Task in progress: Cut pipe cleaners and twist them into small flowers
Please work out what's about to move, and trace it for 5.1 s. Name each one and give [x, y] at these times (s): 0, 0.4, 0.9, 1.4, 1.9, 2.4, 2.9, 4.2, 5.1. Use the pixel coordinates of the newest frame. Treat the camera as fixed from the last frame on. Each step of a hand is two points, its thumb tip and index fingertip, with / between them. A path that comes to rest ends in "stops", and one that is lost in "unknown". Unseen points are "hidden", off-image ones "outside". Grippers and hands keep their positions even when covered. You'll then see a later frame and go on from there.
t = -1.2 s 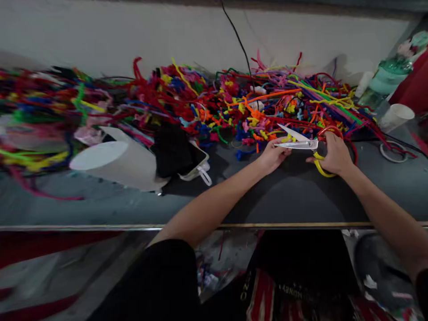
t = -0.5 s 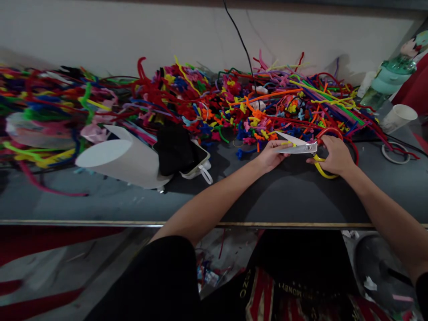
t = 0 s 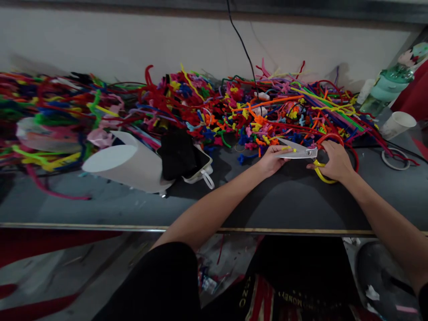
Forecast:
scissors with red and yellow handles: [312, 152] [313, 153] [313, 153] [312, 152] [313, 151] [312, 152] [312, 153] [323, 142] [342, 141]
left hand: [294, 149]/[291, 151] [296, 149]/[293, 152] [296, 150]/[290, 156] [295, 147]/[291, 152] [295, 148]/[291, 152] [295, 150]/[291, 153] [293, 149]/[289, 153] [293, 145]/[288, 149] [299, 154]/[300, 144]
right hand: [307, 164]/[315, 145] [307, 164]/[316, 140] [306, 164]/[315, 146] [307, 164]/[315, 145] [307, 163]/[315, 143] [306, 164]/[315, 147] [307, 165]/[315, 150] [315, 153]/[326, 141] [298, 148]/[298, 150]

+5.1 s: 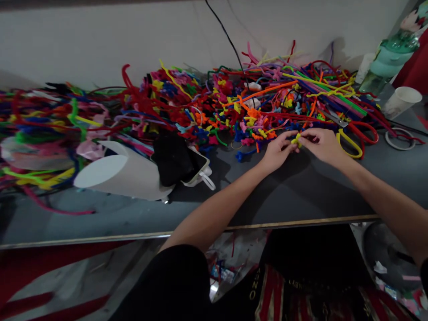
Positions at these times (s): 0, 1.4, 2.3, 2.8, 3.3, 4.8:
left hand: [299, 145]/[299, 134] [294, 141]/[296, 145] [296, 140]/[295, 140] [294, 142]/[295, 145] [292, 139]/[294, 143] [299, 142]/[296, 143]

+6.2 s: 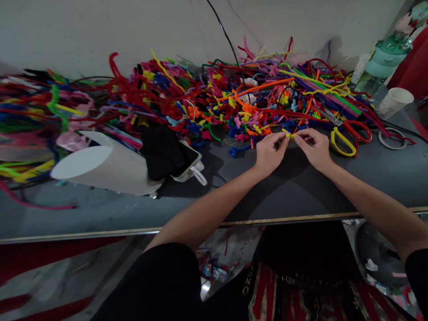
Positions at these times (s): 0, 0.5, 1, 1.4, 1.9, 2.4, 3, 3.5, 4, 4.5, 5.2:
right hand: [295, 136]/[294, 137] [295, 138]/[292, 139] [293, 144]/[289, 144] [292, 147]/[288, 149] [299, 136]/[296, 136] [297, 137]/[295, 138] [283, 168]/[280, 171] [292, 141]/[290, 139] [290, 142]/[290, 139] [294, 139]/[292, 138] [295, 138]/[294, 140]

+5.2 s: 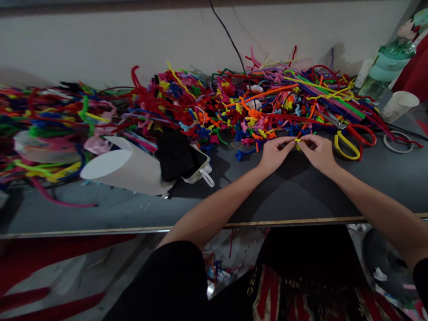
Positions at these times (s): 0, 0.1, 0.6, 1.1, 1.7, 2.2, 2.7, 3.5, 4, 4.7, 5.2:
small yellow pipe cleaner flower: [298, 143] [297, 144] [298, 142] [298, 144] [298, 142] [299, 142] [298, 145] [297, 151] [296, 153] [297, 148] [298, 148]
left hand: [295, 142]/[297, 139] [295, 143]/[297, 140] [297, 143]/[296, 143] [297, 144]/[296, 144] [295, 141]/[294, 140] [297, 146]/[297, 147] [297, 145]/[296, 145] [297, 153]/[292, 152] [297, 155]/[290, 152] [295, 149]/[296, 145] [297, 150]/[297, 145]
right hand: [299, 142]/[298, 144] [298, 143]/[298, 145] [298, 143]/[299, 144] [298, 144]/[297, 146] [298, 142]/[297, 143] [296, 143]/[297, 143] [294, 144]/[297, 144] [293, 151]/[294, 150] [291, 153]/[293, 151] [296, 146]/[294, 145] [295, 149]/[296, 147]

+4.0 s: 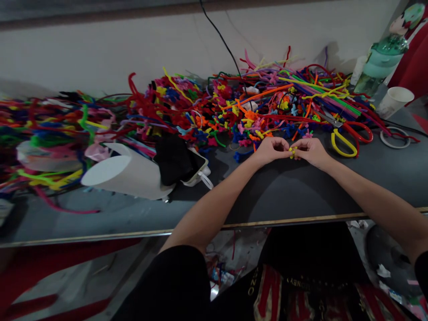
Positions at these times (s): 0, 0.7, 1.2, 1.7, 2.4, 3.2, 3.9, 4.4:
small yellow pipe cleaner flower: [293, 152] [293, 148] [295, 147] [296, 147] [294, 141] stops
left hand: [294, 154]/[288, 151] [292, 148]/[293, 144] [293, 149]/[294, 145] [295, 147]/[295, 145] [292, 144]/[293, 142] [295, 146]/[292, 141] [297, 143]/[294, 142] [295, 142]/[295, 136]
right hand: [287, 153]/[290, 150] [292, 146]/[291, 144] [291, 148]/[293, 146] [291, 148]/[294, 146] [291, 141]/[294, 145] [292, 142]/[294, 145] [290, 144]/[292, 146] [294, 142]/[290, 134]

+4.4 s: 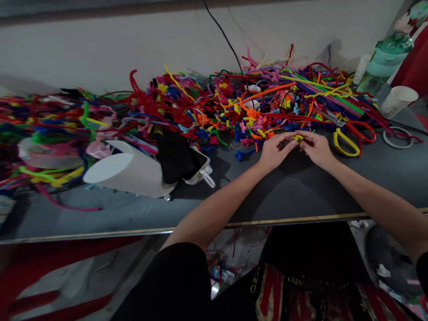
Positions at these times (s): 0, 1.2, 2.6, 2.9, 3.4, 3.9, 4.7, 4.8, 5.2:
left hand: [297, 141]/[298, 135] [299, 146]/[295, 148] [299, 149]/[298, 138] [299, 147]/[298, 142] [294, 144]/[293, 136] [302, 151]/[293, 156] [298, 146]/[297, 141] stops
right hand: [296, 141]/[292, 133] [297, 148]/[296, 146] [297, 145]/[296, 146] [296, 146]/[295, 147] [299, 145]/[291, 138] [296, 147]/[290, 142] [298, 145]/[296, 146] stops

